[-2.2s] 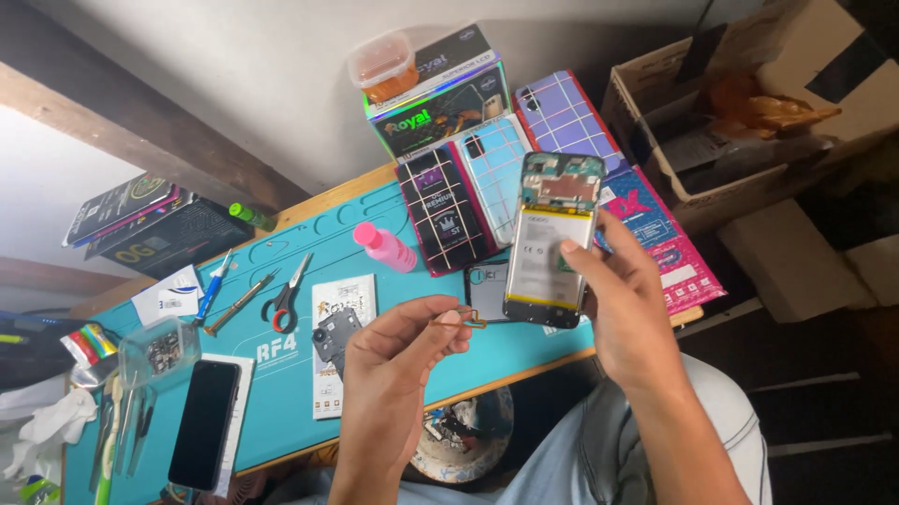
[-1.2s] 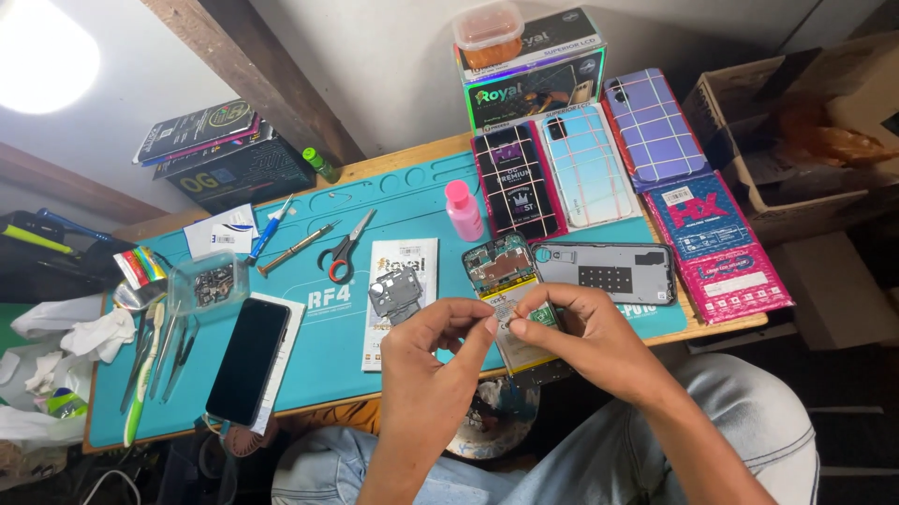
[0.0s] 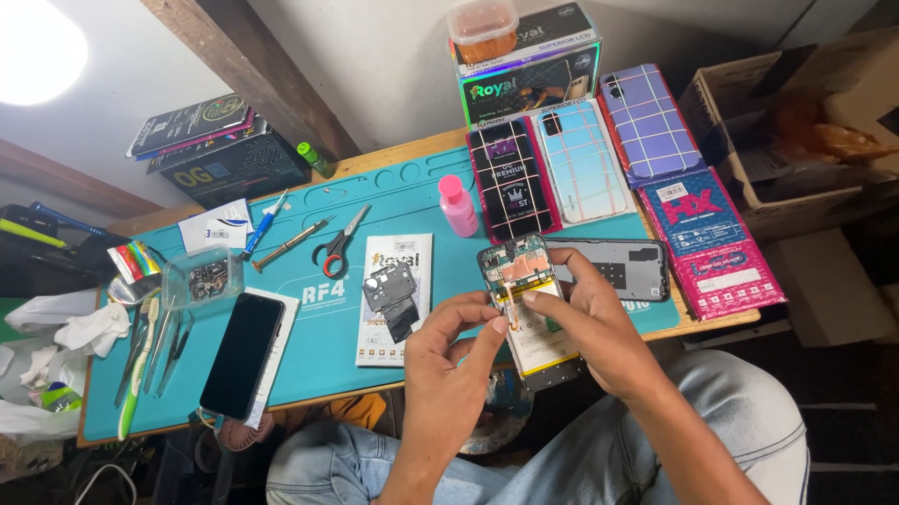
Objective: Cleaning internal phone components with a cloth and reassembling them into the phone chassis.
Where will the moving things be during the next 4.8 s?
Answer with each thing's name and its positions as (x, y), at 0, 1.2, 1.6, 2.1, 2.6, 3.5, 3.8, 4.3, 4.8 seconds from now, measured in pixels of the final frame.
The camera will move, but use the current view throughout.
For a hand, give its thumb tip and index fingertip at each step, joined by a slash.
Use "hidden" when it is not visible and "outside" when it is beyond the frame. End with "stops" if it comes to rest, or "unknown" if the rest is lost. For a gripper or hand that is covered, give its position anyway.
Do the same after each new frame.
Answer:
opened phone chassis with battery: (531, 314) (537, 316) (539, 317) (539, 316) (519, 321) (497, 334) (496, 353) stops
small orange flex cable: (510, 311) (517, 320) (519, 322) (516, 319) (496, 317) (474, 334) hidden hidden hidden
black motherboard cover with camera lens: (391, 290) (391, 290) (391, 290) (391, 290) (391, 290) (387, 286) (451, 307) (466, 305) (451, 304)
left hand: (502, 321)/(506, 322) (509, 331)/(515, 329) (511, 334)/(517, 330) (504, 331)/(507, 322) (388, 319)/(388, 303) (374, 314)/(359, 285) (431, 335)/(415, 293) (447, 330)/(431, 291) (433, 333)/(417, 294)
right hand: (526, 293)/(526, 264) (516, 294)/(527, 275) (515, 293)/(527, 276) (520, 289)/(529, 274) (522, 304)/(527, 264) (529, 308)/(512, 281) (520, 305)/(493, 298) (520, 308)/(493, 301) (510, 302)/(489, 294)

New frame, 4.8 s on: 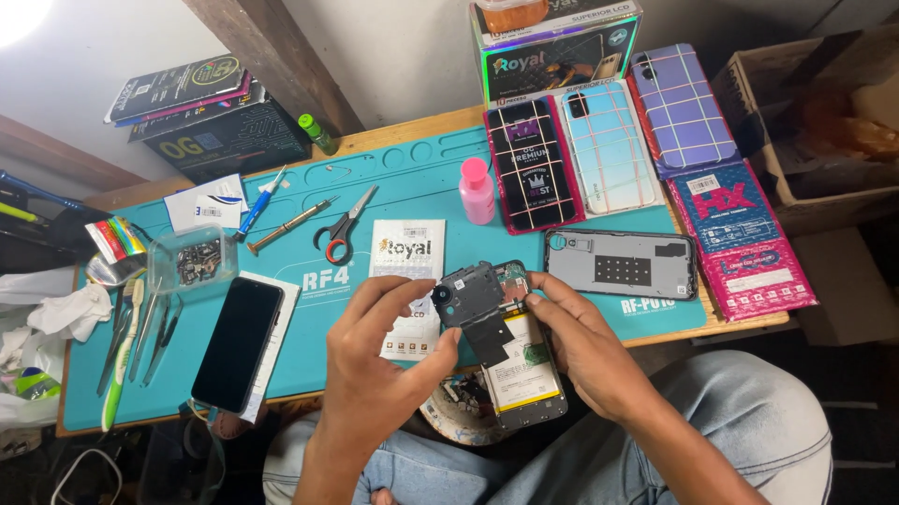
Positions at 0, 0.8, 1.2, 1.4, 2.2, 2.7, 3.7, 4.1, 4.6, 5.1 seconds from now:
opened phone chassis with battery: (517, 349) (514, 353) (511, 352) (513, 354) (514, 366) (517, 360) (529, 335) (519, 352) stops
small orange flex cable: hidden (484, 350) (482, 352) (486, 354) hidden hidden (500, 333) (491, 352) (495, 348) (493, 355)
black motherboard cover with camera lens: (471, 297) (493, 299) (493, 301) (495, 304) (501, 323) (504, 321) (512, 283) (505, 302) (506, 295) (502, 302)
left hand: (451, 328)/(435, 286) (473, 323)/(462, 279) (458, 307)/(460, 293) (462, 308)/(466, 298) (499, 289)/(509, 293) (504, 283)/(511, 289) (483, 285)/(493, 275) (494, 274)/(499, 284) (485, 267)/(494, 284) (492, 269)/(497, 290)
right hand: (529, 295)/(506, 286) (524, 295)/(504, 296) (522, 297)/(500, 298) (524, 299)/(501, 302) (519, 314)/(490, 313) (519, 309)/(490, 310) (543, 280)/(515, 279) (527, 297)/(500, 298) (526, 295)/(505, 293) (522, 302)/(502, 298)

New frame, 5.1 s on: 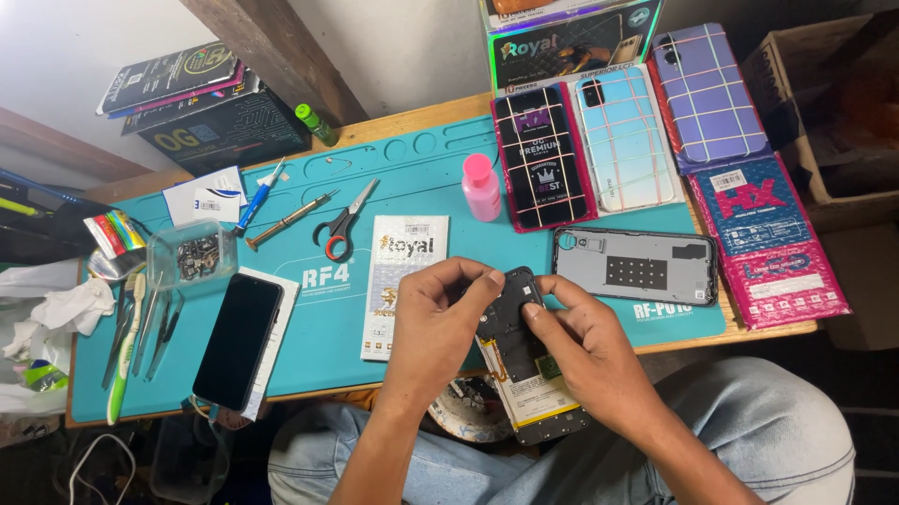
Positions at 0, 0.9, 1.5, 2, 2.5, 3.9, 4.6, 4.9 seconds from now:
opened phone chassis with battery: (525, 358) (538, 344) (530, 340) (525, 343) (525, 344) (526, 348) (526, 357) (524, 356)
small orange flex cable: (496, 361) (509, 342) (504, 343) (503, 345) (501, 348) (499, 356) (503, 368) (503, 369)
black motherboard cover with camera lens: (507, 304) (521, 285) (517, 283) (512, 286) (514, 287) (515, 298) (508, 311) (507, 314)
left hand: (497, 271)/(501, 293) (499, 305)/(503, 290) (505, 303)/(500, 297) (510, 305)/(498, 295) (500, 304)/(499, 300) (489, 287)/(495, 286) (493, 278)/(494, 307) (499, 287)/(494, 306)
right hand: (528, 305)/(507, 301) (548, 288)/(524, 278) (549, 297)/(526, 278) (544, 299)/(520, 288) (539, 301)/(517, 285) (513, 317)/(511, 293) (508, 332)/(508, 306) (509, 336)/(509, 306)

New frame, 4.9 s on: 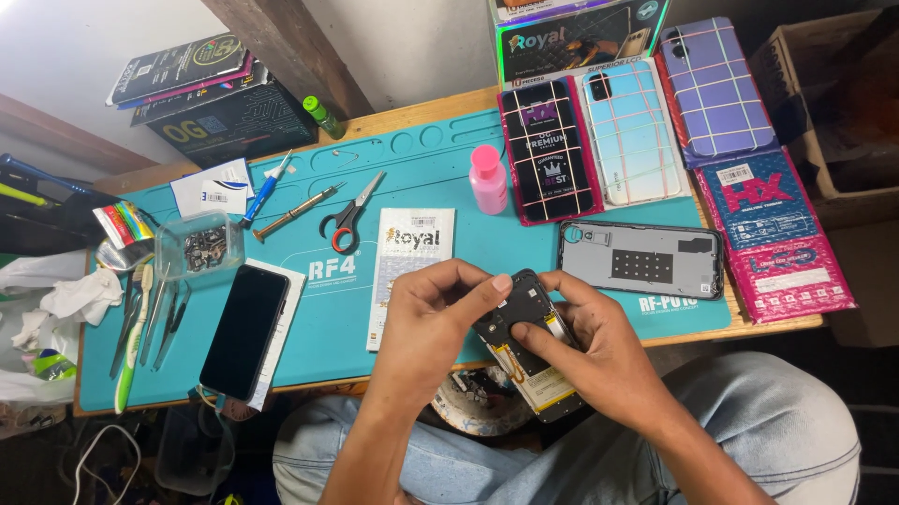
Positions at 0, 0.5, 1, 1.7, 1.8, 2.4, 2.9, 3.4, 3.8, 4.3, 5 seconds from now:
opened phone chassis with battery: (531, 349) (539, 352) (541, 349) (531, 360) (531, 361) (531, 337) (573, 291) (517, 329) (523, 338) (562, 315) outside
small orange flex cable: (510, 362) (521, 371) (522, 369) (506, 369) (505, 369) (507, 339) (549, 277) (490, 329) (495, 337) (534, 308) outside
black motherboard cover with camera lens: (514, 307) (514, 313) (518, 314) (515, 313) (514, 310) (522, 285) (583, 236) (513, 283) (516, 285) (563, 258) outside
bronze precision screwdriver: (296, 212) (296, 212) (296, 212) (296, 212) (296, 212) (296, 212) (296, 212) (309, 202) (287, 203) (387, 275) (594, 280)
left hand: (506, 280)/(501, 299) (487, 299)/(501, 297) (498, 295)/(501, 300) (504, 292)/(505, 301) (506, 288)/(507, 298) (496, 303)/(504, 296) (385, 267)/(391, 256) (306, 219)/(309, 194) (286, 205)/(293, 185) (399, 278)/(404, 250) (590, 287)/(598, 267)
right hand: (515, 330)/(515, 299) (525, 331)/(523, 295) (526, 333)/(523, 301) (513, 331)/(515, 311) (520, 324)/(518, 301) (538, 298)/(529, 282) (585, 280)/(589, 229) (526, 321)/(518, 271) (529, 323)/(535, 272) (575, 306)/(566, 257) outside

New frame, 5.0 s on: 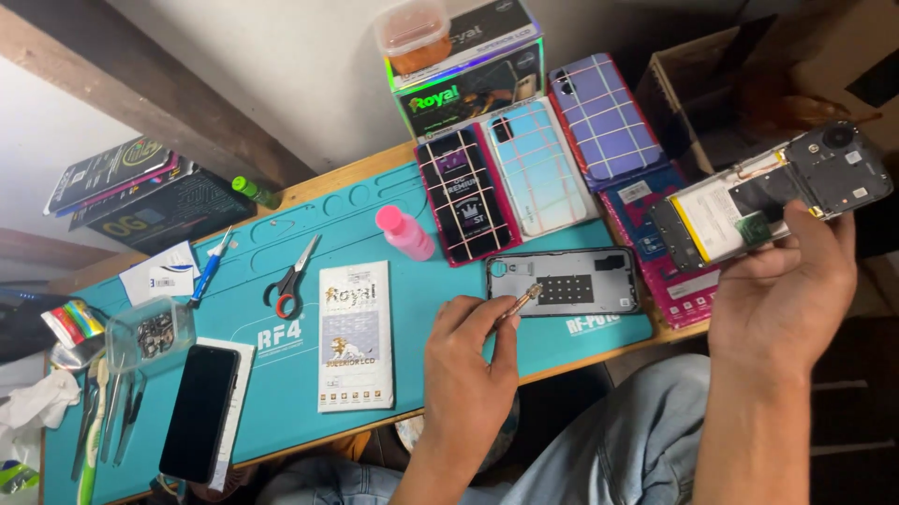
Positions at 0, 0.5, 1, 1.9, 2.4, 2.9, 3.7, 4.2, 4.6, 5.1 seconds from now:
opened phone chassis with battery: (770, 196) (809, 201) (850, 209) (846, 210) (801, 209) (818, 219) (539, 288) (354, 359) (342, 347) (345, 341)
small orange flex cable: (756, 168) (797, 169) (846, 177) (843, 179) (794, 179) (842, 184) (514, 277) (330, 362) hidden hidden
black motherboard cover with camera lens: (830, 171) (881, 181) outside outside (877, 189) (892, 209) (549, 233) (331, 318) (320, 301) (327, 299)
bronze precision screwdriver: (511, 310) (567, 302) (624, 300) (472, 298) (476, 307) (405, 307) (326, 349) (273, 357) (284, 356) (287, 367)
left hand: (510, 317)/(515, 296) (552, 314)/(559, 300) (605, 310)/(613, 293) (472, 302)/(473, 288) (480, 312)/(482, 298) (403, 317)/(407, 307) (334, 364)/(339, 347) (284, 350)/(300, 336) (291, 358)/(303, 348) (290, 364)/(301, 354)
right hand: (787, 211)/(817, 181) (841, 216)/(858, 199) (889, 227)/outside (883, 224)/outside (834, 223)/(861, 191) (870, 236)/(871, 222) (560, 273)/(567, 239) (329, 350)/(341, 273) (327, 331)/(325, 310) (332, 332)/(336, 322)

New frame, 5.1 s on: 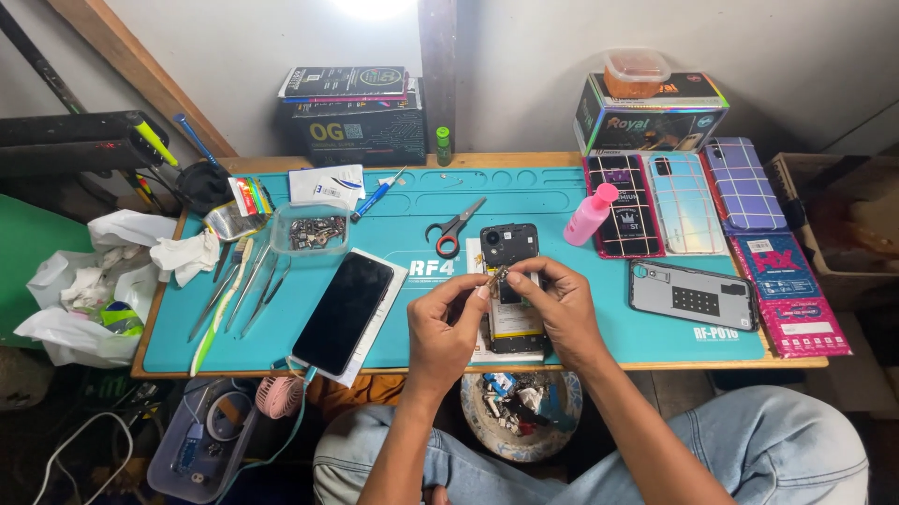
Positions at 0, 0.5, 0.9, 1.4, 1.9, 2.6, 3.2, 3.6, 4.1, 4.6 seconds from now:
opened phone chassis with battery: (513, 288) (519, 282) (520, 283) (520, 286) (522, 282) (519, 284) (527, 278) (530, 277) (528, 279) (532, 271)
small orange flex cable: hidden hidden hidden (499, 279) (499, 273) (497, 277) (504, 271) (506, 269) (508, 266) (510, 263)
black motherboard cover with camera lens: (510, 247) (521, 241) (520, 241) (523, 244) (528, 244) (525, 248) (535, 242) (537, 244) (534, 245) (545, 234)
bronze precision screwdriver: (486, 286) (494, 288) (495, 290) (478, 289) (474, 285) (487, 273) (502, 256) (505, 253) (506, 255) (432, 299)
left hand: (483, 286)/(496, 281) (488, 292)/(500, 286) (491, 293)/(499, 286) (475, 295)/(482, 282) (475, 290)/(477, 278) (483, 279)/(484, 271) (492, 274)/(477, 262) (496, 271)/(482, 264) (504, 264)/(488, 254) (432, 313)/(430, 293)
right hand: (508, 275)/(506, 270) (526, 264)/(518, 258) (523, 264)/(515, 258) (524, 270)/(551, 216) (526, 279)/(534, 236) (523, 283)/(536, 235) (531, 277)/(544, 234) (528, 279)/(536, 247) (523, 279)/(531, 246) (539, 268)/(543, 239)

